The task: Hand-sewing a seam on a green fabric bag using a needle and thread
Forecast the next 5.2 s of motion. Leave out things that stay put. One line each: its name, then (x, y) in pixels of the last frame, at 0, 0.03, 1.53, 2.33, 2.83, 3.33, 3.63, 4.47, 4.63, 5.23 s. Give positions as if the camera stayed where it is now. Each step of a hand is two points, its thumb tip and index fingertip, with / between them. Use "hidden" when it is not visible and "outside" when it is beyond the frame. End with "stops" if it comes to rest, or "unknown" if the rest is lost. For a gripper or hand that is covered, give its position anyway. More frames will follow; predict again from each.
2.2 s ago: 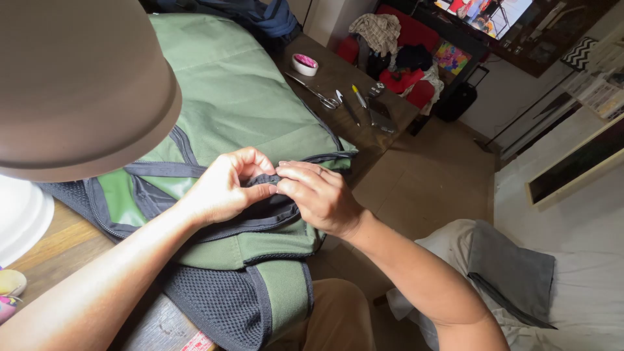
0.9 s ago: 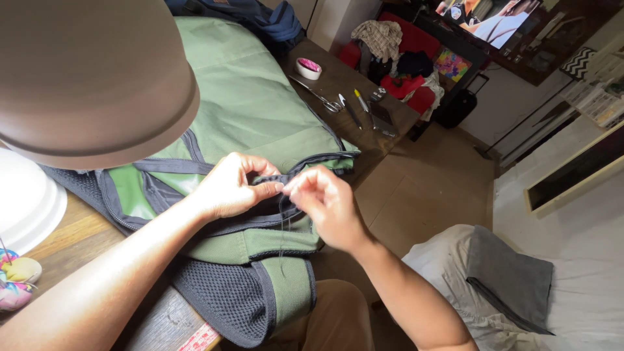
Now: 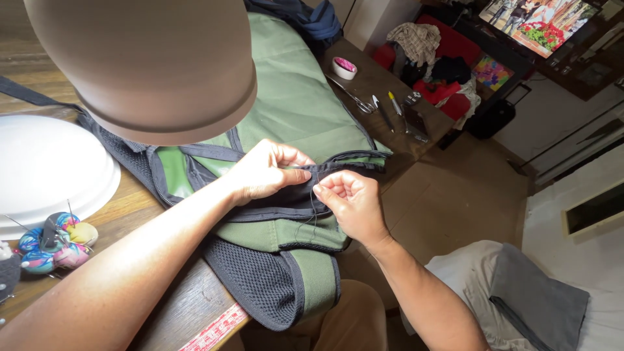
sewing needle with dark thread: (315, 182) (315, 182) (316, 178) (317, 177) (317, 178) (315, 176) (315, 175) (315, 171) (314, 163) (361, 106)
left hand: (312, 177)/(316, 174) (312, 177)/(317, 175) (308, 165)/(314, 171) (305, 162)/(313, 167) (304, 163)/(313, 166) (305, 163)/(313, 169) (309, 164)/(315, 169) (306, 177)/(316, 170) (307, 175)/(316, 171) (311, 175)/(314, 168)
right hand: (316, 186)/(319, 186) (316, 186)/(319, 186) (314, 181)/(316, 183) (315, 180)/(317, 181) (315, 182)/(317, 183) (315, 179)/(316, 180) (313, 179)/(315, 179) (311, 178)/(321, 162) (307, 176)/(317, 161) (378, 77)/(375, 83)

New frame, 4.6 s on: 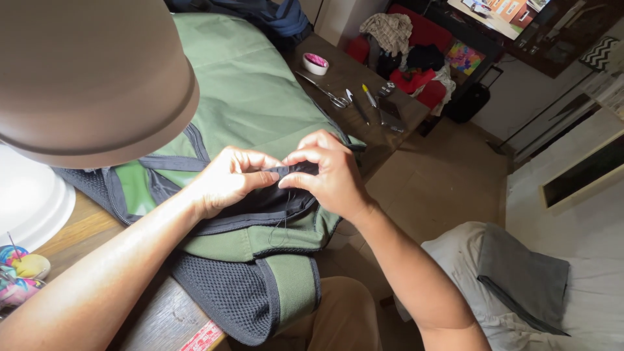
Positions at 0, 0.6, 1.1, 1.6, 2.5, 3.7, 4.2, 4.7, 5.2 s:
sewing needle with dark thread: (284, 165) (329, 102) (371, 56) (288, 174) (289, 177) (289, 175) (289, 177) (288, 178) (282, 179)
left hand: (279, 178)/(288, 172) (282, 177)/(285, 170) (276, 169)/(271, 159) (285, 197)/(282, 182) (282, 191)/(284, 185) (281, 191)/(284, 185) (282, 190)/(284, 184) (285, 188)/(286, 183) (280, 180)/(280, 182)
right hand: (278, 179)/(287, 163) (343, 71)/(341, 77) (374, 48)/(379, 47) (298, 162)/(288, 174) (287, 174)/(294, 176) (296, 186)/(289, 163) (294, 188)/(293, 167) (293, 183)/(293, 176) (285, 184)/(277, 175)

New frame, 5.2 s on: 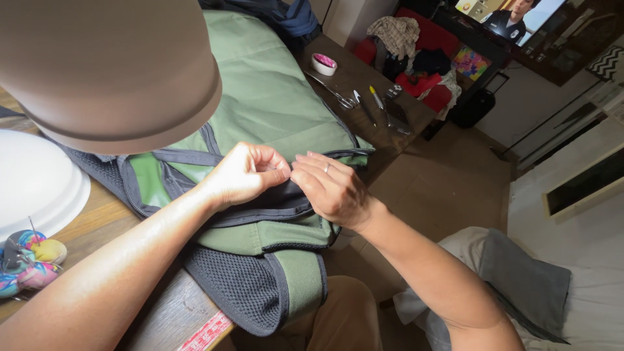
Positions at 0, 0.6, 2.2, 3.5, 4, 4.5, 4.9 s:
sewing needle with dark thread: (292, 175) (289, 182) (362, 284) (294, 182) (294, 179) stops
left hand: (288, 176)/(288, 178) (287, 174)/(288, 175) (293, 177)/(295, 181) (285, 174)/(295, 173) (276, 164)/(286, 170) stops
right hand: (294, 179)/(287, 171) (291, 184)/(291, 182) (394, 281)/(382, 286) (296, 188)/(296, 184) stops

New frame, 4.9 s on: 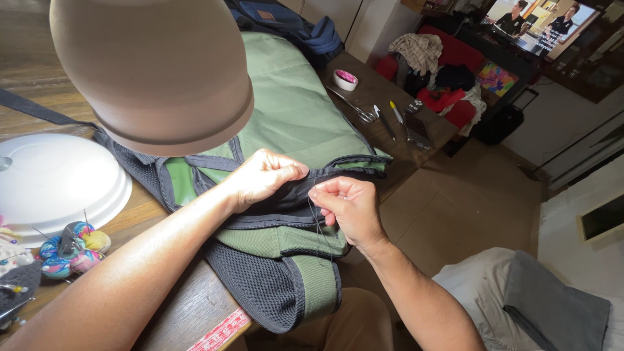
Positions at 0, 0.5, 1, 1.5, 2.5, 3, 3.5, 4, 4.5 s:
sewing needle with dark thread: (313, 186) (312, 184) (310, 173) (343, 103) (314, 178) (316, 175) (316, 176) (317, 181) (330, 173)
left hand: (296, 173)/(307, 176) (303, 173)/(312, 174) (305, 176)/(312, 176) (307, 181)/(313, 172) (309, 196)/(308, 169) (306, 190)/(304, 180) (303, 202)/(306, 185) (301, 210)/(293, 187) (311, 207)/(300, 176)
right hand: (313, 193)/(314, 189) (310, 190)/(313, 186) (310, 182)/(316, 169) (345, 101)/(344, 103) (329, 168)/(317, 179) (331, 167)/(322, 176) (330, 166)/(326, 177) (326, 171)/(323, 176) (338, 168)/(337, 169)

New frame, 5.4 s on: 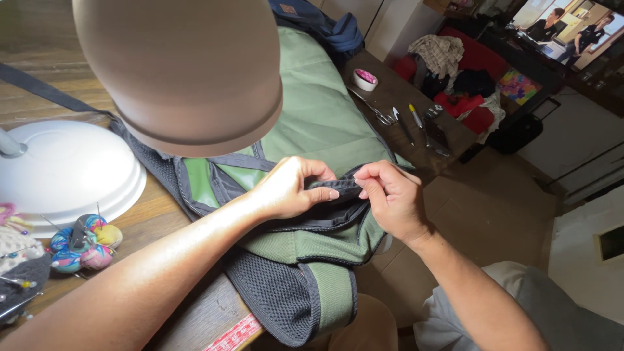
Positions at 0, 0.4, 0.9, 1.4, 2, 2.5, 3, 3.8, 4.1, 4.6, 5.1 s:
sewing needle with dark thread: (351, 179) (343, 184) (339, 182) (340, 180) (339, 180) (337, 183) (331, 192) (237, 306) (220, 301) (334, 197) (330, 194)
left hand: (334, 194)/(335, 187) (331, 192)/(335, 190) (330, 191)/(335, 189) (329, 191)/(334, 190) (329, 190)/(333, 189) (329, 191)/(334, 191) (328, 186)/(334, 187) (328, 180)/(336, 186) (325, 180)/(334, 187) (322, 183)/(328, 187) (319, 183)/(328, 186)
right hand: (356, 175)/(357, 179) (350, 171)/(348, 179) (344, 174)/(345, 179) (343, 174)/(346, 178) (340, 171)/(344, 176) (335, 178)/(340, 180) (335, 190)/(328, 183) (263, 316)/(234, 319) (248, 308)/(228, 315) (333, 203)/(335, 199) (329, 202)/(332, 195)

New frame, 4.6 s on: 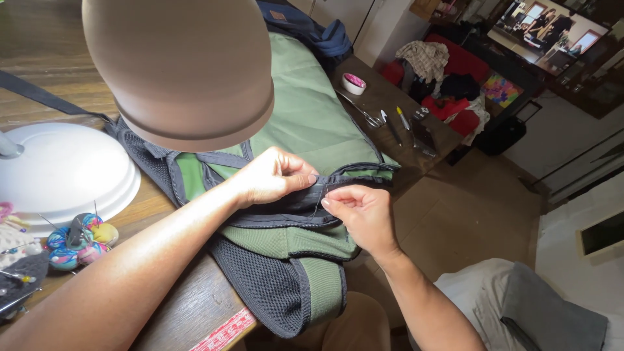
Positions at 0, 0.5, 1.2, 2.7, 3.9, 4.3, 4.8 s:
sewing needle with dark thread: (326, 194) (322, 191) (321, 188) (319, 187) (446, 84) (455, 106) (419, 123)
left hand: (314, 181)/(320, 185) (311, 181)/(320, 184) (314, 179)/(323, 182) (313, 175)/(322, 177) (292, 188)/(291, 175) (302, 188)/(289, 179) (300, 181)/(303, 182)
right hand: (325, 200)/(327, 196) (321, 199)/(324, 192) (321, 195)/(325, 190) (318, 190)/(323, 187) (465, 46)/(464, 47) (481, 73)/(477, 77) (418, 119)/(415, 114)

